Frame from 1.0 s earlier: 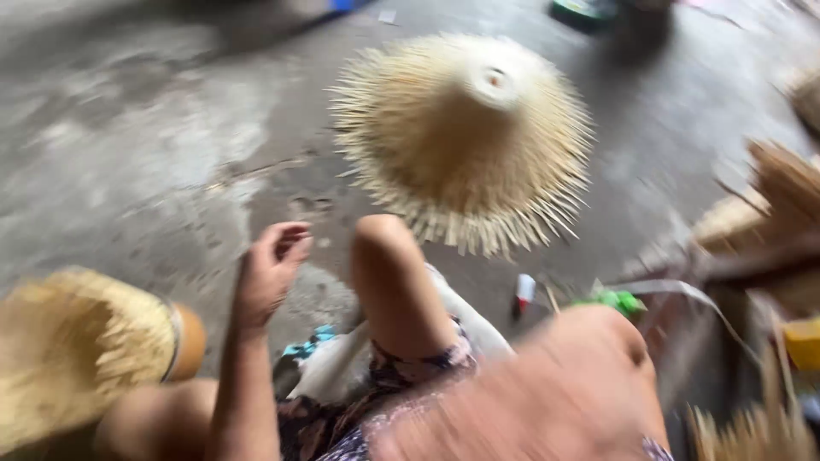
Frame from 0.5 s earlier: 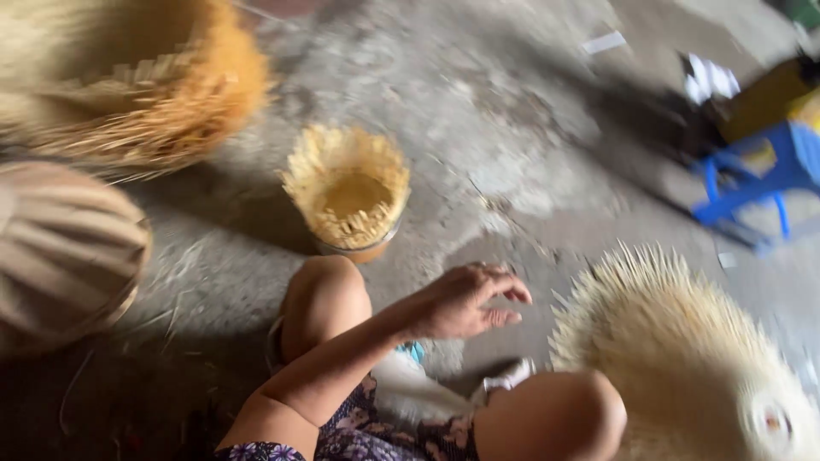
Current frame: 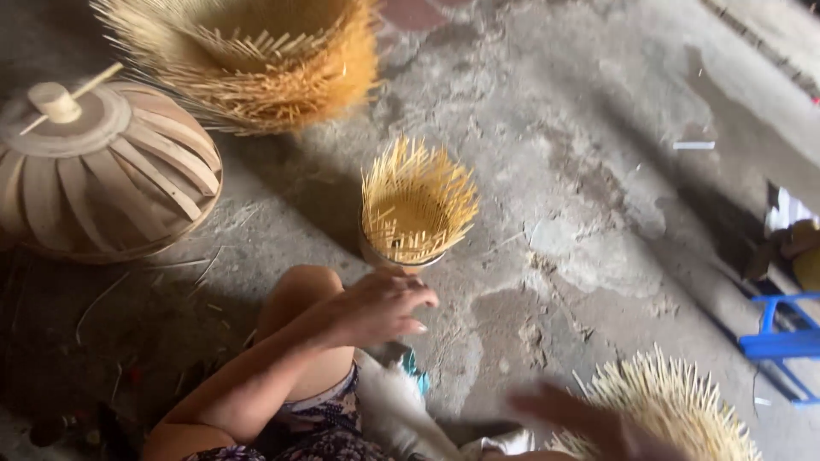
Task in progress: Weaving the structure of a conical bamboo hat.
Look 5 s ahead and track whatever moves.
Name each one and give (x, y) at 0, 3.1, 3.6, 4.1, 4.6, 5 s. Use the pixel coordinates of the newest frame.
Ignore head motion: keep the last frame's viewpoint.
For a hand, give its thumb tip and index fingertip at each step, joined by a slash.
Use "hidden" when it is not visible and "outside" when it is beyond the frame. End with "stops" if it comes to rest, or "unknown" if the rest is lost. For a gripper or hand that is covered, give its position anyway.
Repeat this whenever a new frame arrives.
woven bamboo hat frame with long loose strips: (666, 420) outside outside outside (520, 190) (440, 217)
orange bucket with black interior: (404, 256) (404, 256) (404, 256) (416, 249) (431, 239) (431, 239)
right hand: (528, 420)/(519, 356) outside outside outside (483, 239)/(490, 237) (414, 287)/(418, 287)

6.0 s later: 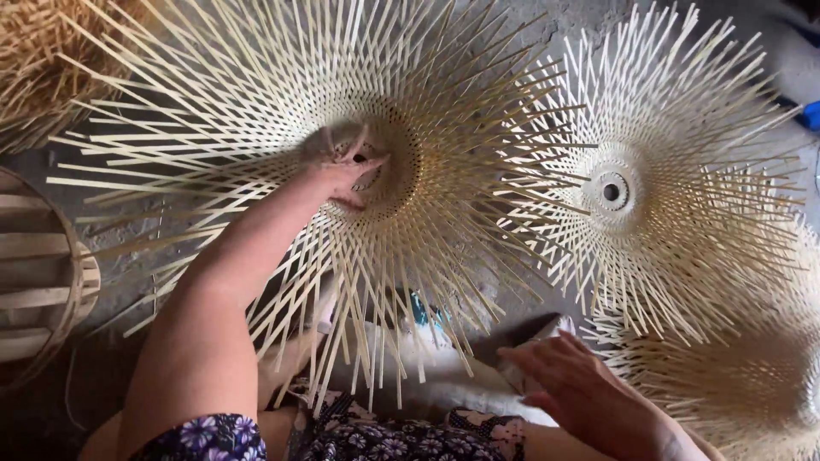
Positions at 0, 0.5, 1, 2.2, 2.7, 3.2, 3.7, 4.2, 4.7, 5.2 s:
woven bamboo hat frame with long loose strips: (621, 190) (621, 190) (621, 190) (621, 190) (624, 184) (807, 123) outside outside outside outside
woven bamboo hat frame with long loose strips: (352, 160) (342, 157) (337, 150) (334, 138) (334, 138) (311, 127) outside stops
left hand: (361, 215)/(386, 156) (354, 187)/(355, 150) (349, 207)/(374, 156) (282, 253)/(304, 199) unknown
right hand: (523, 410)/(503, 359) (558, 384)/(541, 323) (561, 374)/(545, 313) (634, 349)/(628, 335) (635, 273)/(644, 265) outside unknown

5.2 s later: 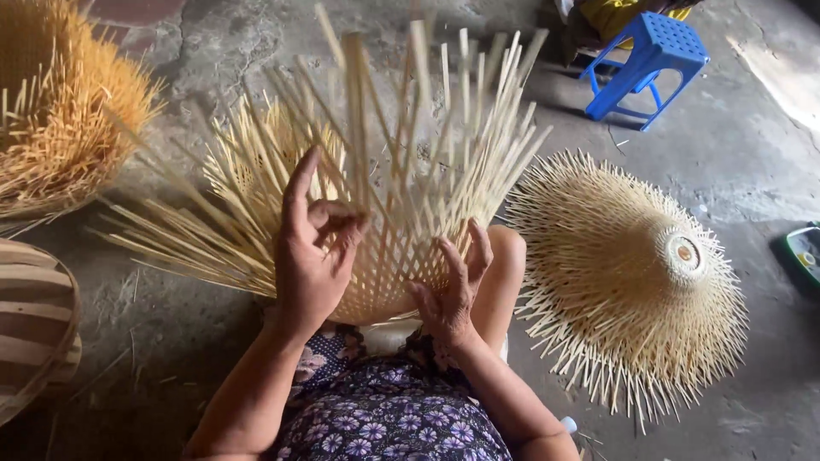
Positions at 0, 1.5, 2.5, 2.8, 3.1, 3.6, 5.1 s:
woven bamboo hat frame with long loose strips: (372, 224) (384, 225) (368, 213) (382, 234) stops
left hand: (370, 218)/(315, 157) (384, 194)/(384, 153) (401, 258)/(387, 203) (382, 177)/(378, 127) (392, 178)/(388, 161) (401, 192)/(399, 150) (395, 193)/(399, 189)
right hand: (410, 280)/(443, 237) (444, 226)/(456, 203) (429, 249)/(436, 219) (419, 194)/(420, 169) (414, 193)/(421, 187) (419, 200)/(424, 197) (429, 251)/(440, 215)

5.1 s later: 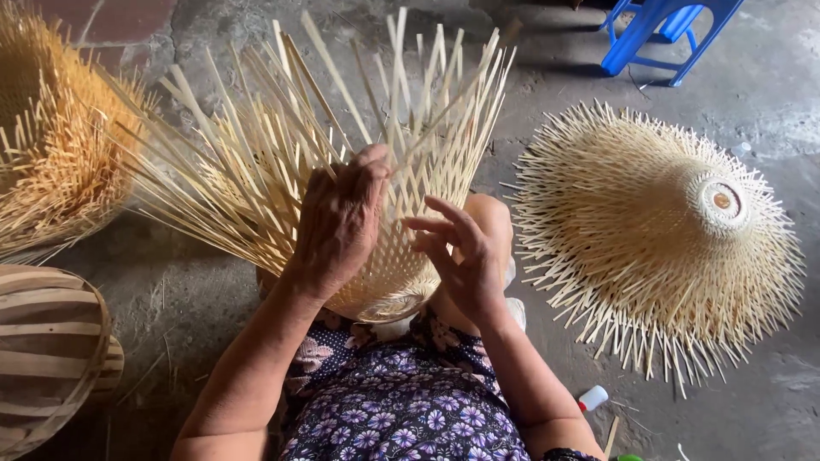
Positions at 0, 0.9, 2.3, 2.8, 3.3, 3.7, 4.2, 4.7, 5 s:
left hand: (380, 182)/(381, 177) (390, 191)/(394, 175) (398, 198)/(389, 197) (391, 199)/(391, 193) (372, 189)/(357, 156) (340, 204)/(295, 167) (366, 194)/(352, 161) (384, 194)/(357, 135) (384, 193)/(363, 144)
right hand: (424, 238)/(431, 199) (430, 254)/(427, 218) (382, 178)/(386, 165) (379, 166)/(372, 126) (385, 174)/(385, 161) (400, 158)/(396, 147) (442, 159)/(451, 154) (440, 158)/(447, 153) (438, 159)/(441, 152)

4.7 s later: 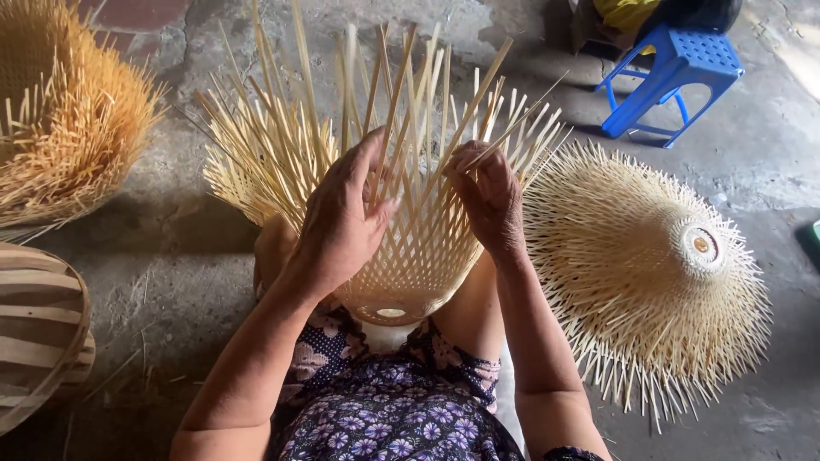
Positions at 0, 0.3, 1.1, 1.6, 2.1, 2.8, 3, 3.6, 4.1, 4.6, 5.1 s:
woven bamboo hat frame with long loose strips: (404, 230) (407, 230) (409, 230) (411, 232) (409, 238) (413, 240) (413, 244) (407, 243) (402, 241) (410, 241) (404, 244)
left hand: (397, 202)/(379, 144) (397, 201)/(385, 153) (377, 184)/(386, 168) (393, 177)/(386, 146) (403, 204)/(409, 203) (418, 216)/(417, 206) (423, 222)/(426, 203) (417, 206)/(423, 209) (412, 199)/(405, 186) (423, 212)/(424, 204) (413, 208)/(417, 212)
right hand: (452, 174)/(460, 170) (450, 175)/(454, 169) (441, 177)/(447, 170) (439, 182)/(445, 173) (438, 185)/(443, 176) (436, 193)/(440, 182) (432, 200)/(437, 162) (426, 181)/(426, 169) (432, 184)/(431, 180) (423, 186)/(427, 171) (411, 178)/(414, 151)

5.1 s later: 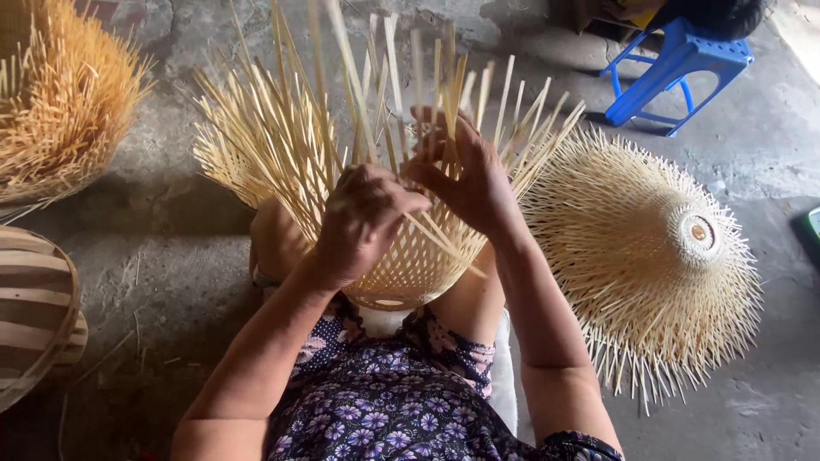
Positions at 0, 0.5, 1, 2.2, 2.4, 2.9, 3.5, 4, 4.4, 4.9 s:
woven bamboo hat frame with long loose strips: (404, 233) (389, 223) (401, 224) (412, 237) (406, 236) (400, 236) (399, 238) (388, 231) (385, 225) (405, 220)
left hand: (414, 196)/(419, 200) (363, 174)/(352, 145) (393, 183)/(382, 169) (420, 217)/(413, 210) (413, 201)/(402, 196) (403, 196)/(393, 193) (388, 197)/(378, 190) (367, 187)/(369, 185) (354, 191)/(338, 166) (378, 206)/(364, 209)
right hand: (413, 165)/(417, 136) (418, 162)/(417, 151) (475, 158)/(481, 146) (429, 187)/(440, 166) (430, 188)/(432, 176) (420, 181)/(416, 183) (404, 173)/(397, 160) (385, 187)/(384, 177) (394, 176)/(396, 162) (438, 157)/(441, 150)

